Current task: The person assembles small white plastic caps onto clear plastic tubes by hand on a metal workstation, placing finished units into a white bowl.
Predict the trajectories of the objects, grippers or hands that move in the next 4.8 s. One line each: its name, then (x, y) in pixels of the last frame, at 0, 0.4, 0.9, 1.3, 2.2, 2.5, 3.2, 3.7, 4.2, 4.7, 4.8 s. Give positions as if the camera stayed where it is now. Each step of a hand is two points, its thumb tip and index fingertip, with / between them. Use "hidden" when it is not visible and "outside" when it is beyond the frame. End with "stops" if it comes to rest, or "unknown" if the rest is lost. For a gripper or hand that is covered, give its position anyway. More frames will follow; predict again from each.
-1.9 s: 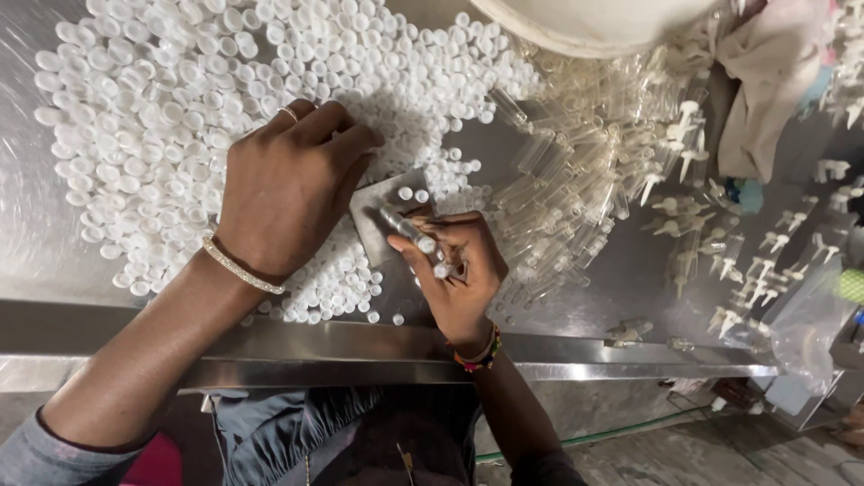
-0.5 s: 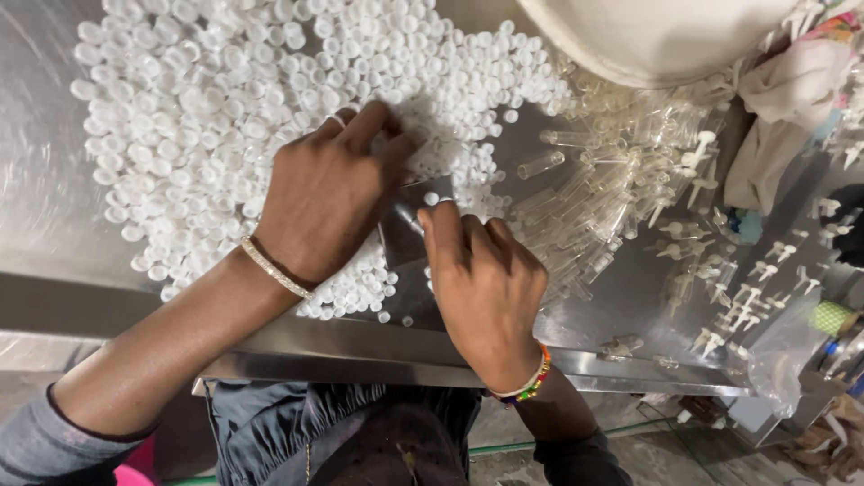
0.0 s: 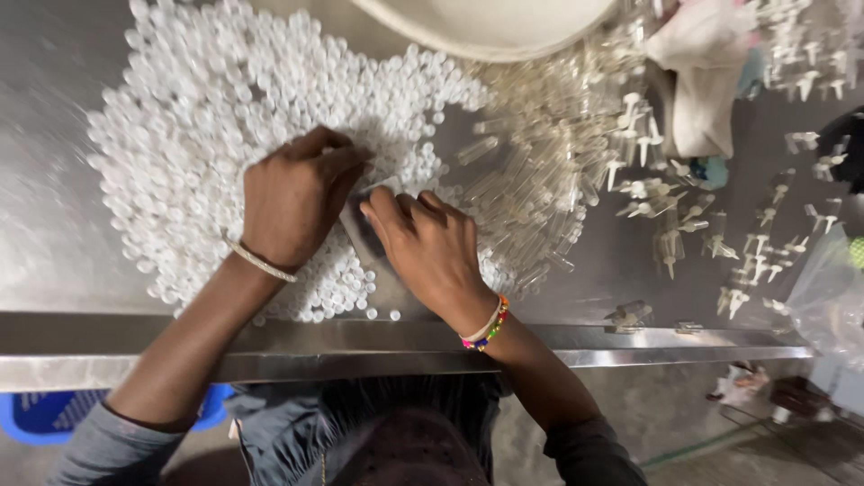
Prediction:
bunch of clear tubes with white caps: hidden (474, 232) (463, 179) (438, 246) (470, 246) (480, 251) (422, 244) (383, 239) (469, 210) (474, 207) (474, 219)
left hand: (360, 167)/(363, 155) (391, 208)/(399, 198) (390, 233)/(396, 215) (379, 220)/(391, 186) (313, 185)/(336, 181) (388, 206)/(396, 193) (353, 159)/(366, 152) (336, 156)/(331, 148) (370, 202)/(379, 189) (393, 231)/(387, 220) (399, 230)/(388, 216)
right hand: (367, 210)/(387, 210) (437, 213)/(449, 212) (438, 167)/(446, 147) (396, 221)/(415, 229) (430, 218)/(443, 222) (440, 224)/(455, 223) (372, 220)/(396, 227) (356, 214)/(378, 212) (470, 186)/(447, 162) (440, 196)/(436, 172) (435, 213)/(439, 195)

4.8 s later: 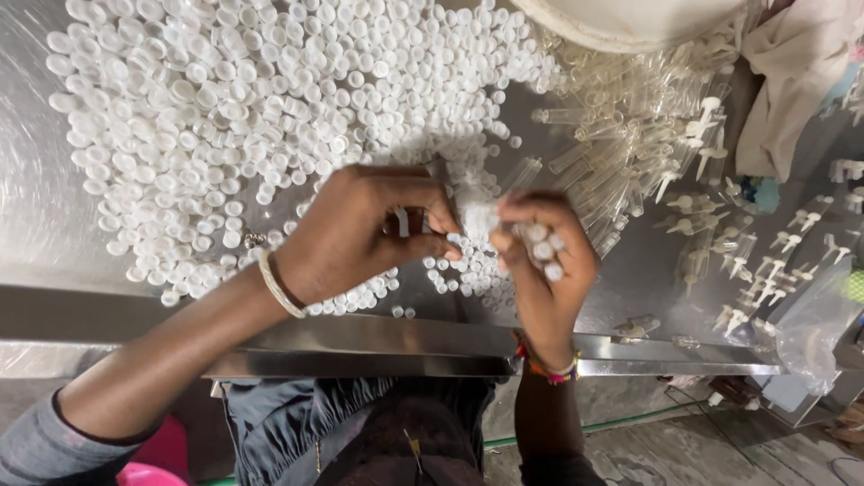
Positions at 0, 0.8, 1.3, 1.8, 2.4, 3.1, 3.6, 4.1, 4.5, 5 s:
bunch of clear tubes with white caps: (543, 250) (514, 282) (530, 200) (482, 273) (572, 250) (540, 291) (473, 266) (572, 148) (540, 267) (482, 269)
left hand: (455, 246)/(446, 229) (409, 161)/(399, 152) (459, 227)/(468, 216) (424, 228)/(436, 198) (418, 186)/(415, 174) (451, 253)/(454, 232) (412, 177)/(418, 144) (436, 192)/(440, 184) (470, 250)/(480, 235) (425, 191)/(448, 173)
right hand: (496, 230)/(507, 212) (482, 258)/(510, 249) (503, 188)/(531, 161) (445, 248)/(468, 240) (534, 195)/(549, 198) (488, 259)/(519, 251) (432, 237)/(453, 223) (561, 131)/(581, 115) (504, 237)/(523, 223) (441, 238)/(463, 227)

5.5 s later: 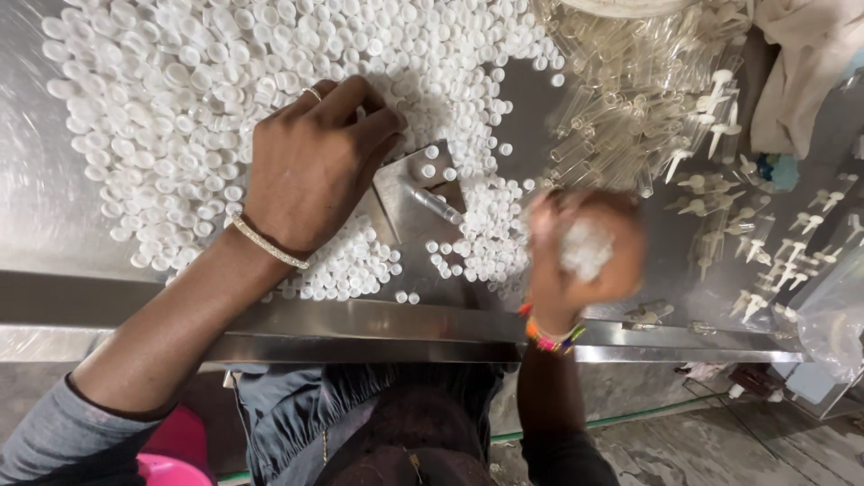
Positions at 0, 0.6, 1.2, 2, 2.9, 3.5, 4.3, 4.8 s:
bunch of clear tubes with white caps: (585, 250) (535, 243) (460, 244) (543, 197) (472, 249) hidden hidden hidden
left hand: (397, 138)/(389, 132) (448, 228)/(445, 206) (406, 183)/(430, 165) (442, 207)/(455, 196) (419, 200)/(435, 169) (411, 163)/(444, 140) (397, 148)/(417, 126) (448, 188)/(461, 177)
right hand: (536, 193)/(560, 188) (488, 203)/(502, 185) (425, 210)/(448, 205) (515, 169)/(517, 140) (437, 221)/(466, 209) unknown

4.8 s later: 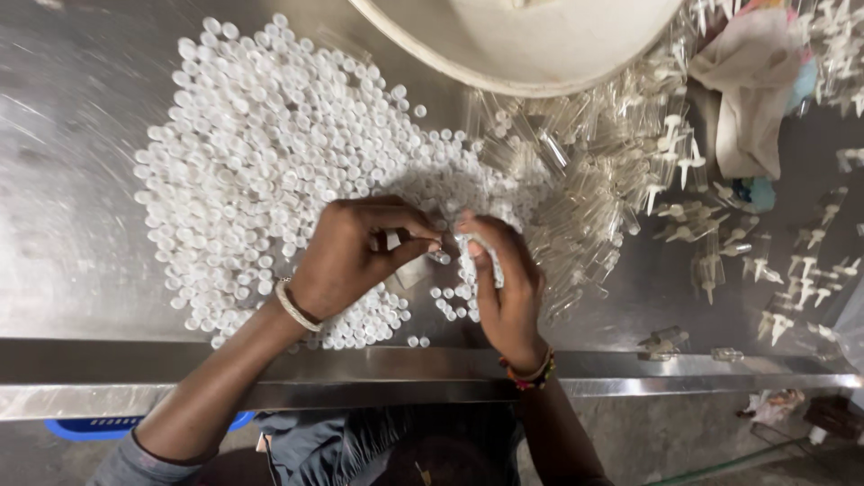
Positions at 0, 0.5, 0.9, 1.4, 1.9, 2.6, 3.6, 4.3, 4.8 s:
small bunch of clear tubes with white caps: hidden (477, 263) (426, 251) (550, 248) (493, 240) (509, 285) hidden (524, 295) (508, 277)
left hand: (426, 246)/(435, 235) (442, 264)/(448, 244) (397, 224)/(410, 210) (398, 215)/(403, 199) (434, 244)/(432, 236) (444, 268)/(444, 255) (407, 240)/(415, 222) (426, 268)/(428, 248) (436, 272)/(434, 251)
right hand: (479, 243)/(480, 219) (472, 267)/(498, 248) (433, 266)/(438, 246) (518, 246)/(529, 225) (470, 240)/(478, 215) (469, 272)/(482, 256) (382, 89)/(342, 41) (489, 269)/(498, 282) (475, 252)/(488, 271)

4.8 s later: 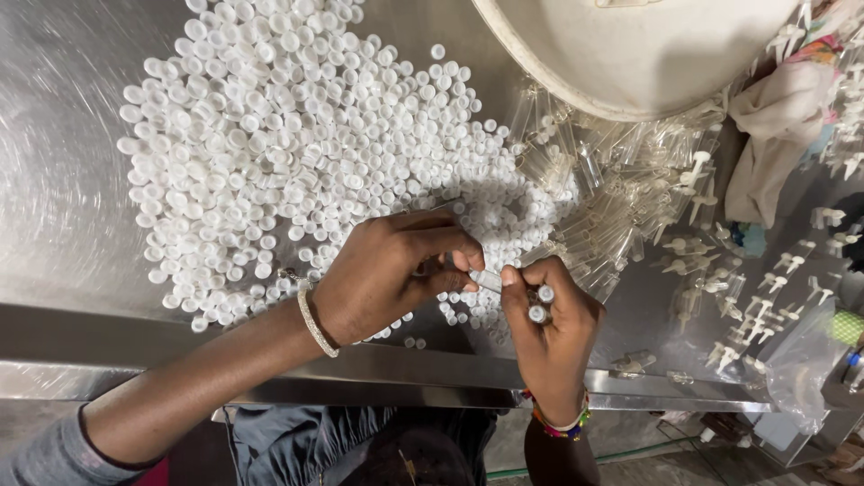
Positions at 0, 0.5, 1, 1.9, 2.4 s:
small bunch of clear tubes with white caps: (540, 302) (450, 290) (475, 296) (519, 307) (446, 289)
left hand: (467, 288)/(467, 265) (402, 208)/(415, 179) (407, 214)/(417, 192) (446, 274)/(452, 252) (395, 209)/(422, 182)
right hand: (508, 270)/(518, 291) (432, 250)/(453, 261) (354, 48)/(343, 8) (474, 282)/(491, 285) (433, 256)/(456, 272)

